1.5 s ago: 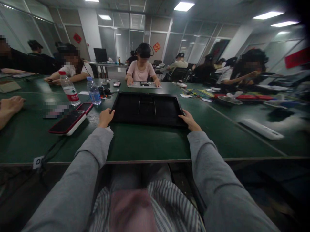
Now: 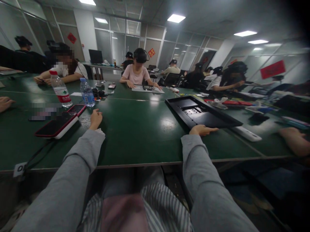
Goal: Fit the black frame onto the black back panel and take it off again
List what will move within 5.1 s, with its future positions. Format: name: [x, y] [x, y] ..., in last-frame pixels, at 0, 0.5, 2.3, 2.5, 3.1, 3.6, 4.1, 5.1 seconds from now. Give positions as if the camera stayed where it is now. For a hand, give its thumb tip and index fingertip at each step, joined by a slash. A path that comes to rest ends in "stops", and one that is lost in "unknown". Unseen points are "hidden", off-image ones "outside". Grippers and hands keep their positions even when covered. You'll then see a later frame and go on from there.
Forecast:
black rectangular frame: [200, 111] [201, 105] [141, 115] [141, 115] [140, 103] [140, 96] [143, 103] [138, 110]
black back panel: [200, 112] [201, 114] [201, 114] [201, 114] [188, 110] [144, 109] [143, 109] [138, 110]
left hand: [99, 113]/[99, 109] [100, 114]/[100, 109] [116, 113]/[113, 112] [123, 123]/[120, 119] [118, 116]/[114, 115] [116, 115]/[112, 113] [122, 119]/[120, 117] [107, 113]/[106, 113]
right hand: [203, 124]/[214, 124] [199, 117]/[217, 109] [181, 117]/[182, 111] [204, 121]/[223, 119] [191, 122]/[207, 122] [175, 113]/[176, 110] [174, 113]/[175, 108] [170, 118]/[170, 113]

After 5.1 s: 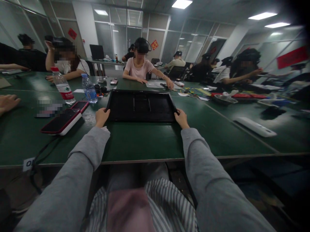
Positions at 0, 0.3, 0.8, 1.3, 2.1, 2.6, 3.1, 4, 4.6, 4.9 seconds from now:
black rectangular frame: [141, 106] [141, 105] [141, 106] [141, 105] [142, 108] [142, 108] [149, 107] [207, 108] [190, 91] [173, 95]
black back panel: [141, 106] [141, 106] [141, 106] [141, 106] [142, 109] [142, 109] [149, 107] [207, 109] stops
left hand: [109, 110]/[108, 110] [110, 110]/[107, 109] [118, 108]/[114, 102] [111, 108]/[107, 105] [109, 109]/[108, 109] [109, 109]/[108, 108] [108, 105]/[105, 104] [106, 107]/[104, 105] [106, 107]/[105, 105] [106, 102]/[105, 103]
right hand: [175, 113]/[175, 109] [175, 113]/[175, 109] [172, 109]/[178, 102] [172, 110]/[176, 106] [173, 109]/[174, 108] [173, 112]/[175, 109] [177, 109]/[178, 105] [217, 125]/[229, 124] [197, 105]/[208, 96] unknown

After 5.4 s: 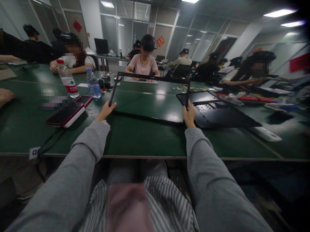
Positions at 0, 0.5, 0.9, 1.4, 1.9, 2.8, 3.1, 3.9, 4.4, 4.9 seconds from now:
black rectangular frame: [151, 98] [144, 101] [145, 106] stops
left hand: [116, 103]/[113, 101] [110, 104]/[112, 105] [114, 107]/[113, 107] [113, 108]/[113, 109] [112, 101]/[112, 106] [117, 105]/[116, 109] [117, 105]/[113, 102] unknown
right hand: [183, 106]/[186, 100] [174, 111]/[176, 106] [176, 113]/[177, 110] [178, 114]/[177, 109] [180, 110]/[180, 107] [177, 115]/[175, 108] [178, 114]/[179, 109] [178, 112]/[179, 108] [176, 110]/[176, 106] [175, 112]/[174, 107]

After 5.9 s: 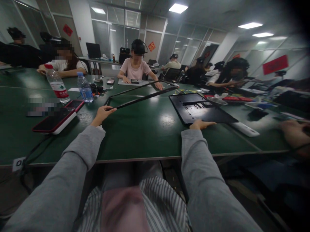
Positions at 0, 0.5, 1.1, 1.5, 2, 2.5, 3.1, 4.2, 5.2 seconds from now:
black rectangular frame: [139, 95] [136, 85] [143, 94] [140, 103] [140, 104] [139, 105] [139, 106] [141, 108] [179, 107]
black back panel: [200, 108] [172, 107] [140, 105] [140, 105] [139, 105] [139, 106] [139, 107] [141, 109] [179, 107]
left hand: [116, 109]/[113, 109] [116, 104]/[111, 105] [118, 110]/[113, 108] [115, 114]/[112, 112] [113, 111]/[111, 109] [105, 108]/[104, 107] [106, 109]/[106, 109] [106, 109]/[107, 110] [103, 108]/[102, 104]

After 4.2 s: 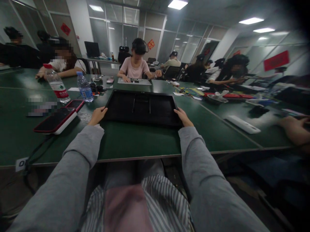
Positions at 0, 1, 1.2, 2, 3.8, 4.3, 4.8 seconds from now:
black rectangular frame: [141, 108] [179, 105] [190, 105] [201, 105] [137, 109] [139, 109] [141, 109]
black back panel: [141, 108] [180, 106] [190, 105] [200, 108] stops
left hand: [106, 109]/[108, 110] [104, 108]/[103, 104] [103, 108]/[103, 104] [104, 109]/[104, 105] [105, 111]/[106, 111] [110, 110]/[109, 109] [121, 118]/[117, 117]

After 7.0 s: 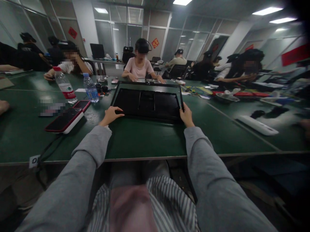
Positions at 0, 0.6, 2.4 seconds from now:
left hand: [125, 114]/[122, 112] [125, 113]/[122, 114] [112, 108]/[111, 108]

